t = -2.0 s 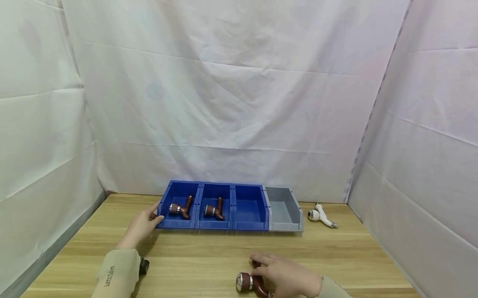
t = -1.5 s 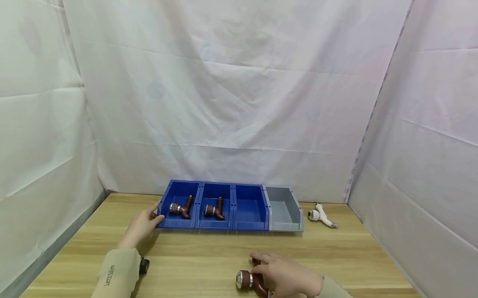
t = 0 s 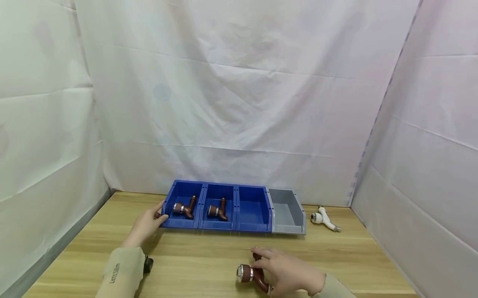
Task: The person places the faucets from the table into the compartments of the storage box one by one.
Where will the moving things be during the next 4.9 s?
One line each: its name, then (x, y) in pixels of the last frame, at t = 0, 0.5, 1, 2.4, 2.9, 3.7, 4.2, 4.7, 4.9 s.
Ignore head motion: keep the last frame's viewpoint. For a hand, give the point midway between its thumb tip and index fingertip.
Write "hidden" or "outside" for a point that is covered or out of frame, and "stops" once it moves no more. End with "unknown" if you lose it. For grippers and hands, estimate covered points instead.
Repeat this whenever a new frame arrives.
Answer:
brown faucet: (255, 274) (254, 273) (254, 271) (256, 260) (256, 255) (257, 245) (257, 242) (257, 239) (256, 237)
right hand: (259, 283) (260, 282) (259, 281) (261, 268) (261, 265) (263, 254) (262, 250) (261, 247) (263, 245)

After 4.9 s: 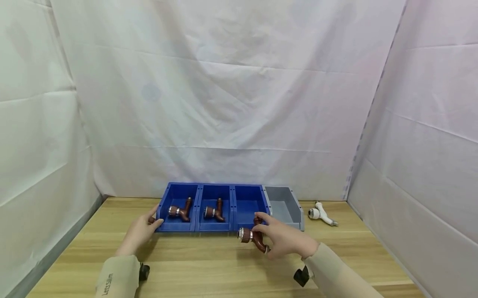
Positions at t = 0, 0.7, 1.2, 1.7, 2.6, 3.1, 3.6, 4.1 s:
brown faucet: (255, 237) (255, 230) (254, 228) (254, 224) (254, 216) (255, 213) (254, 211) (254, 209)
right hand: (261, 244) (260, 238) (260, 235) (259, 231) (259, 223) (259, 220) (257, 218) (257, 216)

